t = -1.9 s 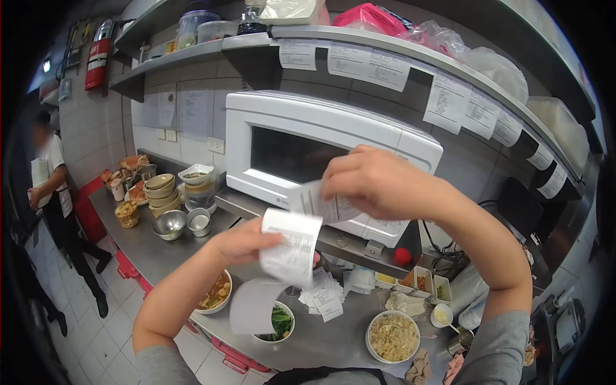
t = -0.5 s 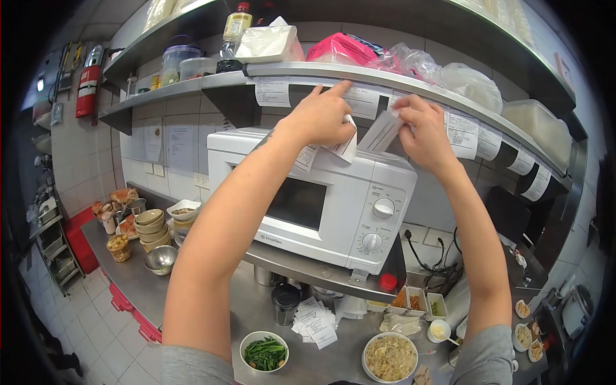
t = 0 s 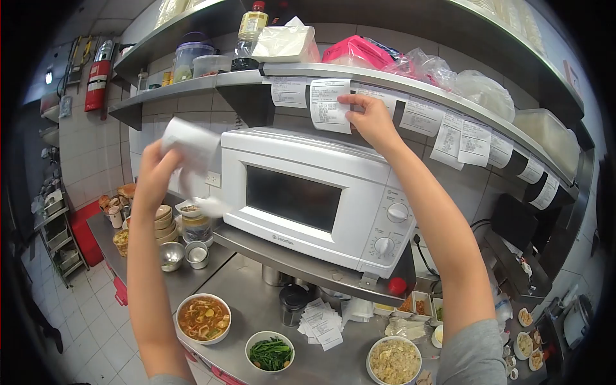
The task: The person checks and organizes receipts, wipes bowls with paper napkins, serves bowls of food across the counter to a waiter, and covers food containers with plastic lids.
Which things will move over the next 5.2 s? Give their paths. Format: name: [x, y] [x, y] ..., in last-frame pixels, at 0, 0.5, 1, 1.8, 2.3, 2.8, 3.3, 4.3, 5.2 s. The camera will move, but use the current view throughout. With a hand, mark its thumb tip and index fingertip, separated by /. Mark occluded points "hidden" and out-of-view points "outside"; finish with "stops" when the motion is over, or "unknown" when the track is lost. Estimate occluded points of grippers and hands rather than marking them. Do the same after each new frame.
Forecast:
white printed receipt: [204, 195] [179, 260] [338, 320] [447, 197] [444, 205] [442, 212] [356, 345] outside hidden
white printed receipt: [191, 146] [178, 202] [363, 258] hidden hidden hidden [382, 300] hidden hidden
long white printed receipt: [448, 141] [448, 141] [448, 141] [462, 163] [451, 150] [471, 160] [478, 149] hidden hidden
white printed receipt: [475, 143] [475, 143] [475, 143] [485, 152] [476, 146] [489, 154] [504, 162] hidden hidden
white printed receipt: [500, 151] [500, 151] [507, 157] [530, 169] [498, 158] [520, 165] [520, 165] hidden hidden
left hand: [177, 154]/[188, 150] [173, 213]/[188, 200] [338, 273]/[356, 252] [476, 172]/[470, 168] [456, 165]/[451, 158] [470, 177]/[460, 170] [346, 307]/[343, 307] unknown
right hand: [348, 115]/[341, 101] [348, 102]/[350, 91] [519, 166]/[516, 150] [504, 157]/[502, 137] [512, 164]/[510, 142] [503, 156]/[502, 133] [434, 121]/[423, 105] outside unknown

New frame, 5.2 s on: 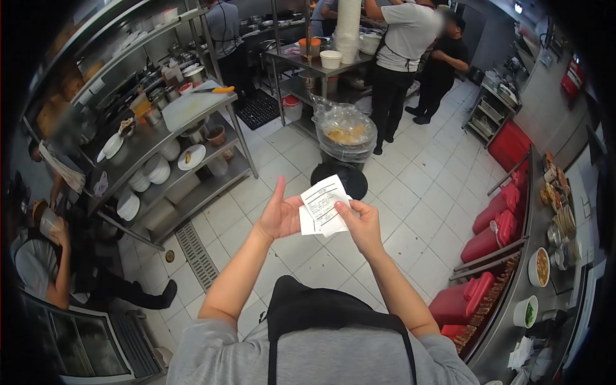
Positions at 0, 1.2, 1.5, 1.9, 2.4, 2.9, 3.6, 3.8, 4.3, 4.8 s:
white printed receipt: [325, 198] [182, 35] [172, 36] [170, 28] hidden hidden hidden hidden hidden hidden
white printed receipt: [316, 223] [322, 125] [307, 119] [307, 100] [369, 82] [423, 86] [454, 70] [454, 64] [435, 36] [445, 32]
left hand: [292, 180]/[326, 192] [178, 40]/[177, 35] [168, 40]/[166, 35] [169, 32]/[164, 32] [369, 76]/[380, 80] [426, 78]/[435, 83] [456, 64]/[460, 67] [455, 61]/[457, 61] [436, 38]/[436, 39] [445, 31]/[444, 30]
right hand: [338, 205]/[332, 205] [324, 124]/[324, 123] [310, 117]/[309, 116] [311, 101]/[310, 99] [371, 91]/[373, 88] [429, 100]/[428, 104] [473, 151]/[474, 151] [480, 146]/[480, 147] [485, 129]/[486, 130] [484, 146]/[483, 148]

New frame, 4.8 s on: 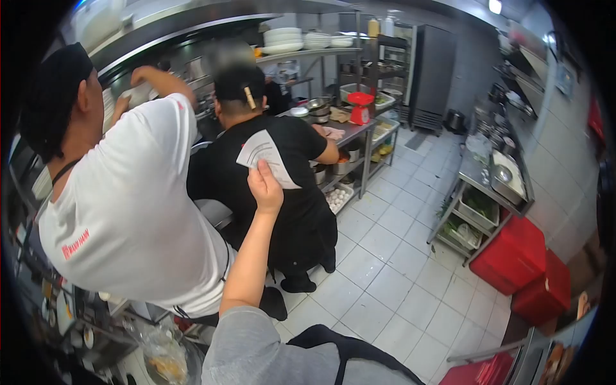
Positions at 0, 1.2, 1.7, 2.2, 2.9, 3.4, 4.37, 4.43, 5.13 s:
white printed receipt: [266, 159] hidden [243, 81] hidden hidden hidden hidden hidden hidden

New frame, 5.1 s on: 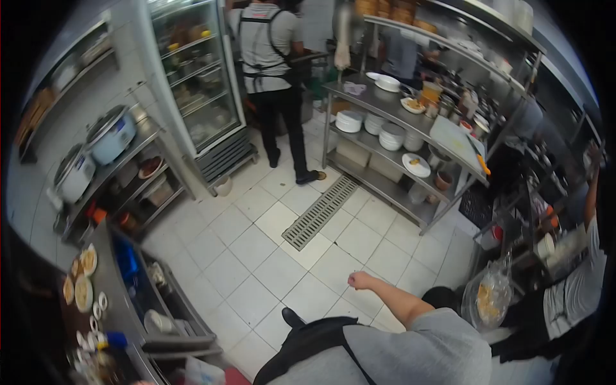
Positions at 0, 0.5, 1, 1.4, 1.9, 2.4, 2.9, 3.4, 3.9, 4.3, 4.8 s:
round white plate: hidden hidden hidden hidden hidden hidden [335, 107] [345, 115] [341, 107] [328, 124] [253, 125]
left hand: [262, 376]/[263, 380] [210, 244]/[211, 244] [241, 294]/[243, 297] [212, 236]/[213, 236] [205, 262]/[206, 265] [223, 221]/[222, 226] [255, 151]/[253, 154] [274, 127]/[273, 130] [279, 121]/[279, 124] [280, 117]/[281, 121] [244, 135]/[248, 142]
right hand: [348, 287]/[349, 287] [365, 274]/[366, 278] [324, 200]/[326, 202] [281, 188]/[285, 190] [250, 159]/[251, 161] [290, 127]/[291, 129] [341, 123]/[346, 124] [357, 130]/[358, 132] [351, 122]/[353, 124] [340, 141]/[346, 140] [263, 128]/[261, 129]

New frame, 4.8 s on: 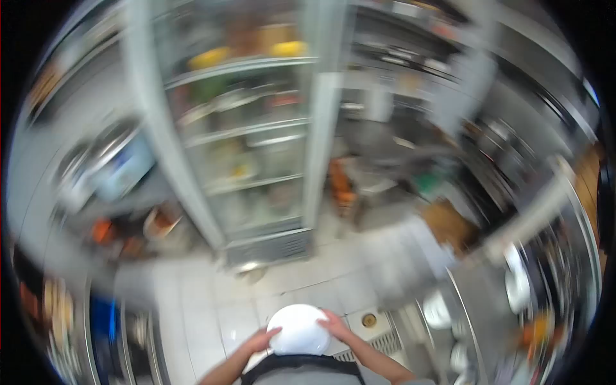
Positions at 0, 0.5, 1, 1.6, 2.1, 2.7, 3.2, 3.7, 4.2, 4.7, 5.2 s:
round white plate: [298, 330] [243, 373] outside hidden hidden hidden hidden hidden hidden hidden hidden
left hand: [279, 328]/[283, 329] [238, 384]/[239, 379] outside unknown
right hand: [317, 321]/[316, 313] [258, 374]/[250, 365] outside outside unknown

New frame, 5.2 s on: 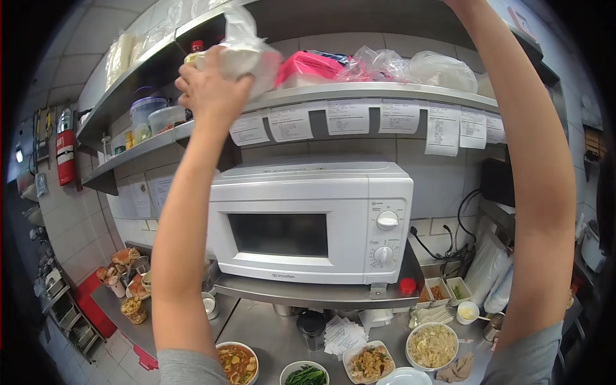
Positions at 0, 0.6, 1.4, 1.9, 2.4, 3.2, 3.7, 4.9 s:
round white plate: [404, 378] [404, 378] [404, 378] [404, 378] [404, 378] [404, 378] outside [178, 375]
plastic pack of paper napkins: [253, 69] [246, 81] hidden hidden hidden hidden hidden hidden
white paper napkin: [346, 114] [421, 263] [409, 379] [409, 372] outside outside outside [184, 375]

